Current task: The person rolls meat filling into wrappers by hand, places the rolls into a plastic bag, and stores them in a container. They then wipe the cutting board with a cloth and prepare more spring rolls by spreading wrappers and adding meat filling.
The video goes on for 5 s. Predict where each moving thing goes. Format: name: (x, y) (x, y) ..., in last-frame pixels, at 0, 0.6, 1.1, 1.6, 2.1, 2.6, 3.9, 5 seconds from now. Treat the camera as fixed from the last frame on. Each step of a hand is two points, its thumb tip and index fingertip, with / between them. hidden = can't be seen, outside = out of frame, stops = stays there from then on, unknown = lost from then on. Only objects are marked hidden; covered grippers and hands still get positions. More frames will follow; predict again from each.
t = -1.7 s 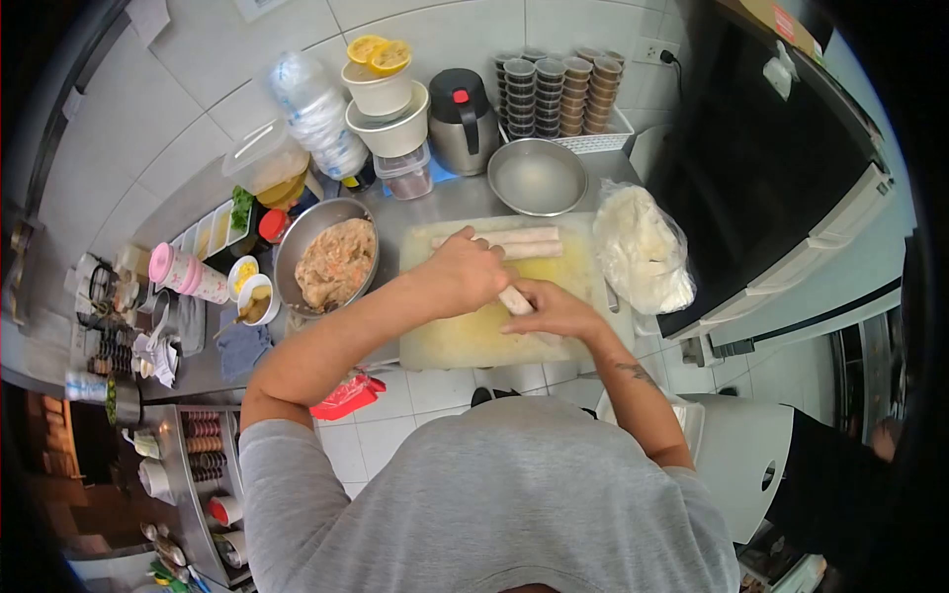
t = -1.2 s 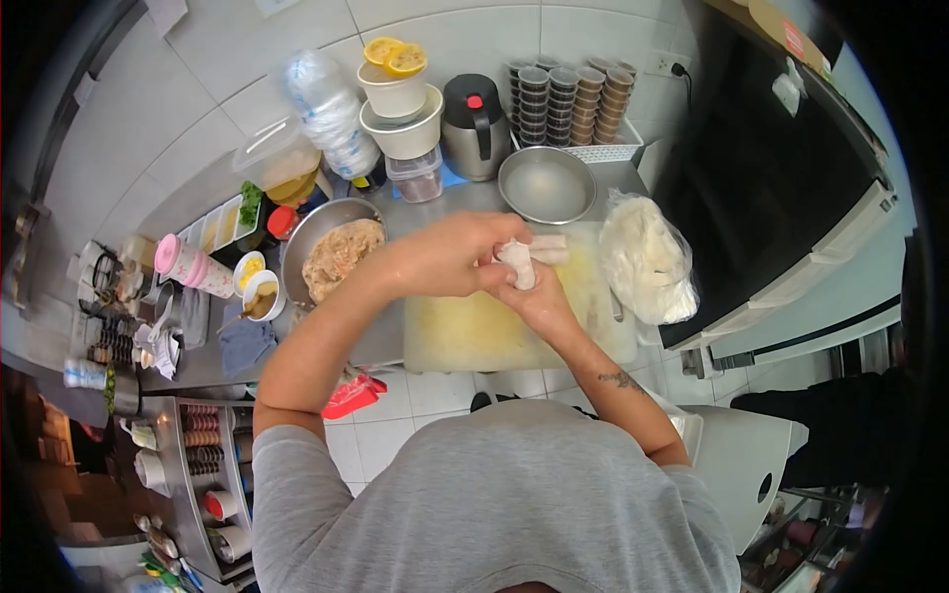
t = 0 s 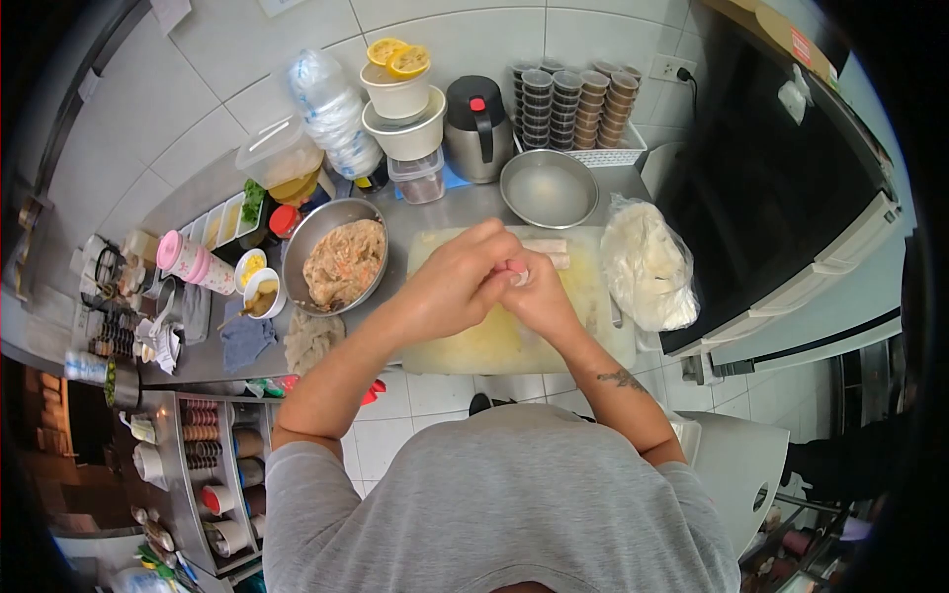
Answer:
long pale spring roll: (517, 277) (540, 276) (533, 282) (552, 289) (535, 298) (518, 310) (519, 303) (496, 300)
left hand: (505, 279)/(510, 265) (473, 295)/(516, 278) (503, 275)/(531, 267) (534, 194)/(547, 198) (515, 272)/(539, 258) (475, 289)/(527, 269) (483, 259)/(525, 250) (496, 310)/(502, 288)
right hand: (485, 282)/(485, 265) (506, 276)/(517, 287) (497, 276)/(509, 290) (524, 244)/(539, 268) (512, 249)/(509, 260) (502, 278)/(511, 287) (491, 262)/(492, 266) (537, 308)/(540, 278)

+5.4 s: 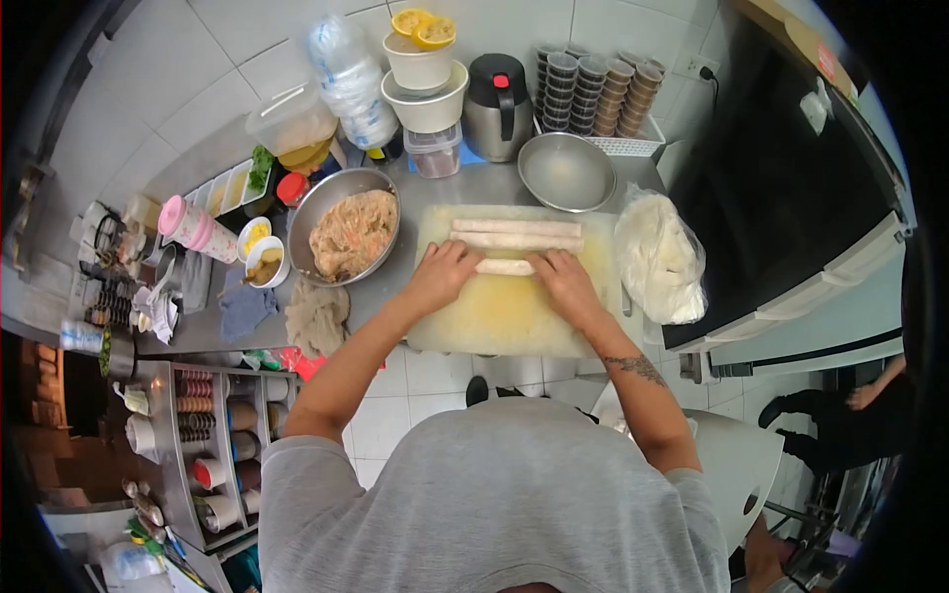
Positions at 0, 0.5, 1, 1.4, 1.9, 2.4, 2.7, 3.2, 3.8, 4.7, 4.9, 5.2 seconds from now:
long pale spring roll: (503, 267) (507, 232) (498, 230) (508, 229) (521, 231) stops
beige cleaning cloth: (317, 316) (317, 316) (317, 316) (317, 306) (480, 277) (469, 285) (433, 331) (404, 274) (392, 288) stops
left hand: (471, 275)/(480, 257) (477, 244)/(486, 224) (468, 247)/(470, 220) (329, 322)/(319, 313) (479, 303)/(474, 284) (468, 299)/(456, 256) (430, 343)/(424, 302) (396, 299)/(393, 281) (439, 380)/(449, 370) (449, 310)/(451, 297) (452, 323)/(454, 310) (461, 336)/(461, 325)
right hand: (543, 278)/(529, 255) (540, 244)/(532, 221) (529, 234)/(530, 225) (509, 242)/(512, 218) (486, 258)/(456, 258) (488, 272)/(455, 267) (442, 331)/(440, 333) (638, 295)/(653, 273) (663, 391)/(670, 388) (559, 437)/(559, 432) (533, 419)/(533, 412) (476, 389)/(475, 362)

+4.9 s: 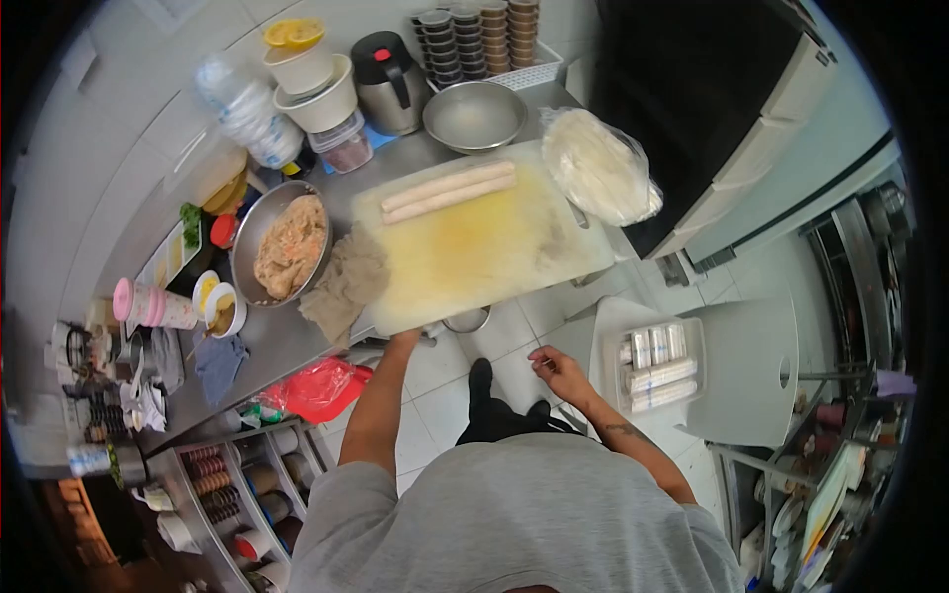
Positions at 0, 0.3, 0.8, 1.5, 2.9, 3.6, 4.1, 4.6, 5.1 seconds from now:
long pale spring roll: (448, 187) (448, 187) (448, 187) (448, 187) (448, 187) (448, 187) (448, 187) (391, 172) (421, 207)
clear plastic sheet: hidden (447, 326) (433, 357) (442, 317) (466, 229) (460, 205) (461, 223) (461, 234) (461, 223)
left hand: (419, 304)/(417, 291) (431, 313)/(428, 303) (398, 337)/(394, 330) (411, 227)/(409, 238) (387, 179)/(386, 180) (397, 138)/(395, 123) (416, 213)/(422, 188) (339, 168)/(350, 158) (298, 186)/(304, 178)
right hand: (533, 366)/(531, 360) (464, 358)/(455, 333) (464, 349)/(463, 334) (572, 322)/(563, 304) (542, 245)/(554, 206) (477, 276)/(466, 248) (474, 250)/(458, 213) (459, 209)/(457, 196) (431, 167)/(427, 195)

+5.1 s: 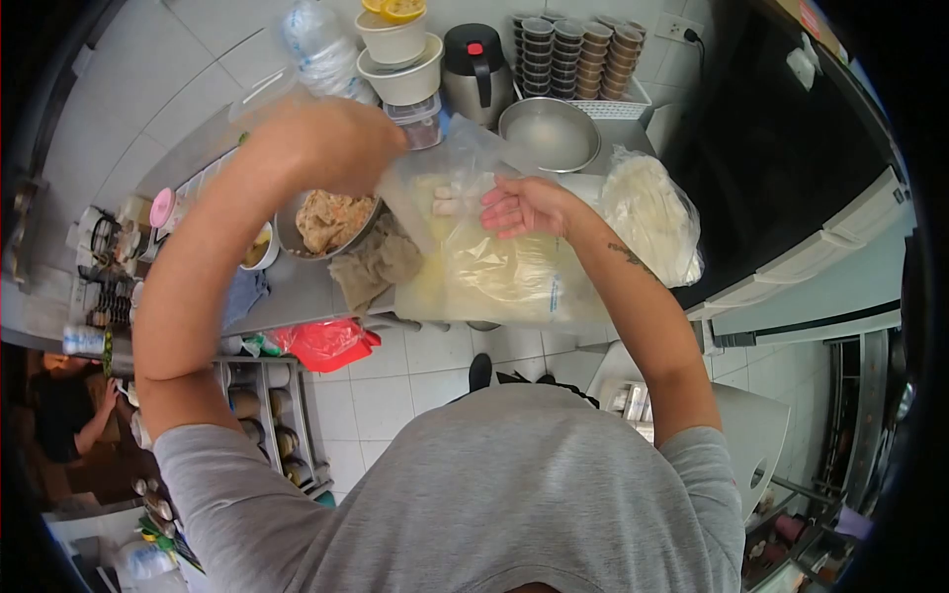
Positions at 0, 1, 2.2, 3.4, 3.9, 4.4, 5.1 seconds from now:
long pale spring roll: (472, 210) (506, 287) (512, 302) (521, 293) (523, 295) (523, 292) (512, 277)
clear plastic sheet: (504, 237) (517, 227) (517, 228) (521, 230) (519, 230) (521, 227) (519, 213)
left hand: (358, 168)/(366, 161) (446, 252)/(439, 245) (456, 308)/(454, 290) (459, 343)/(460, 308) (471, 306)/(489, 283) (465, 310)/(480, 281) (453, 260)/(450, 255)
right hand: (492, 177)/(480, 200) (562, 305)/(561, 283) (561, 320)/(562, 298) (587, 315)/(583, 279) (575, 313)/(571, 281) (582, 315)/(581, 277) (583, 277)/(584, 257)

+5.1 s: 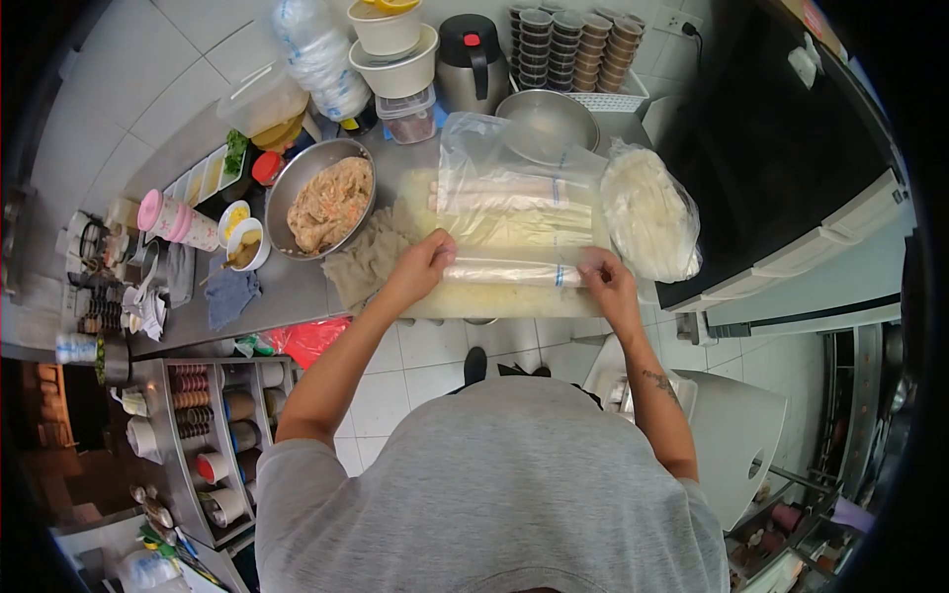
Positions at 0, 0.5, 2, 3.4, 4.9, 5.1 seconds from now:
long pale spring roll: (501, 187) (501, 187) (362, 113) (509, 248) (497, 254) (497, 257)
left hand: (451, 257)/(448, 251) (442, 243)/(441, 232) (383, 64)/(395, 62) (458, 249)/(463, 237) (470, 237)/(486, 221) (470, 241)/(485, 222)
right hand: (583, 272)/(584, 252) (540, 293)/(534, 266) (506, 220)/(495, 203) (564, 261)/(553, 245) (497, 282)/(503, 244) (498, 286)/(504, 248)

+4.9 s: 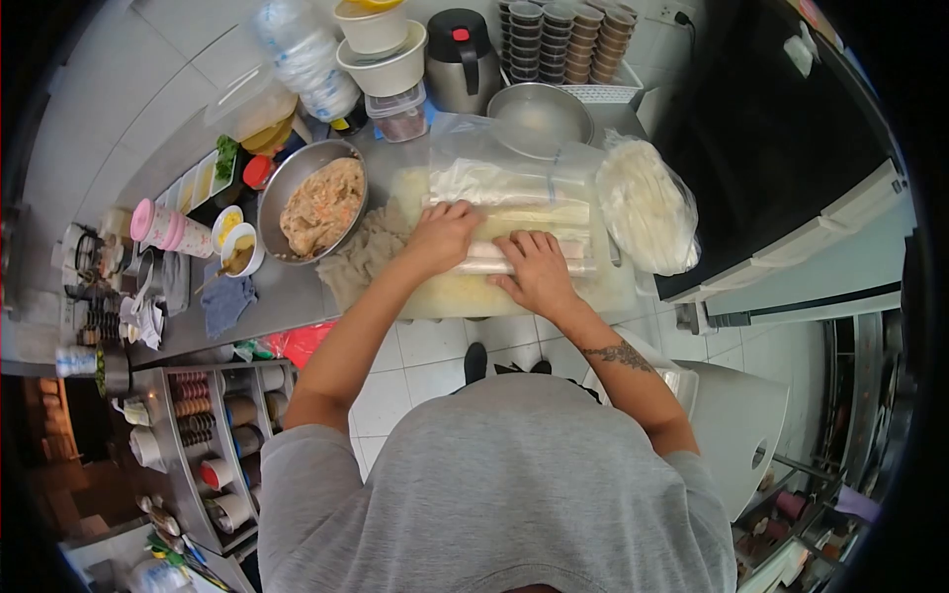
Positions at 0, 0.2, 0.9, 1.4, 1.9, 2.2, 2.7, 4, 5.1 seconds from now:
long pale spring roll: (494, 267) (493, 269) (508, 258) (500, 244) (500, 250) (502, 269) (495, 277) (512, 274) (512, 274)
long pale spring roll: (492, 252) (492, 255) (508, 255) (500, 253) (501, 243) (502, 259) (493, 267) (512, 263) (512, 263)
long pale spring roll: (497, 199) (497, 199) (497, 199) (497, 199) (497, 199) (497, 199) (497, 199) (514, 178) (524, 235)
clear plastic sheet: (512, 197) (512, 199) (513, 198) (514, 196) (521, 202) (512, 212) (515, 222) (517, 231) (517, 231)
left hand: (465, 235)/(481, 218) (465, 240)/(480, 220) (472, 266)/(482, 243) (472, 240)/(486, 233) (485, 239)/(501, 222) (477, 288)/(482, 255) (444, 160)/(458, 144) (444, 170)/(450, 149) (493, 231)/(499, 220)
right hand: (494, 280)/(499, 241) (495, 284)/(499, 245) (543, 263)/(549, 250) (515, 256)/(526, 233) (504, 276)/(514, 237) (516, 287)/(524, 252) (490, 297)/(490, 256) (532, 189)/(510, 180) (560, 225)/(554, 224)

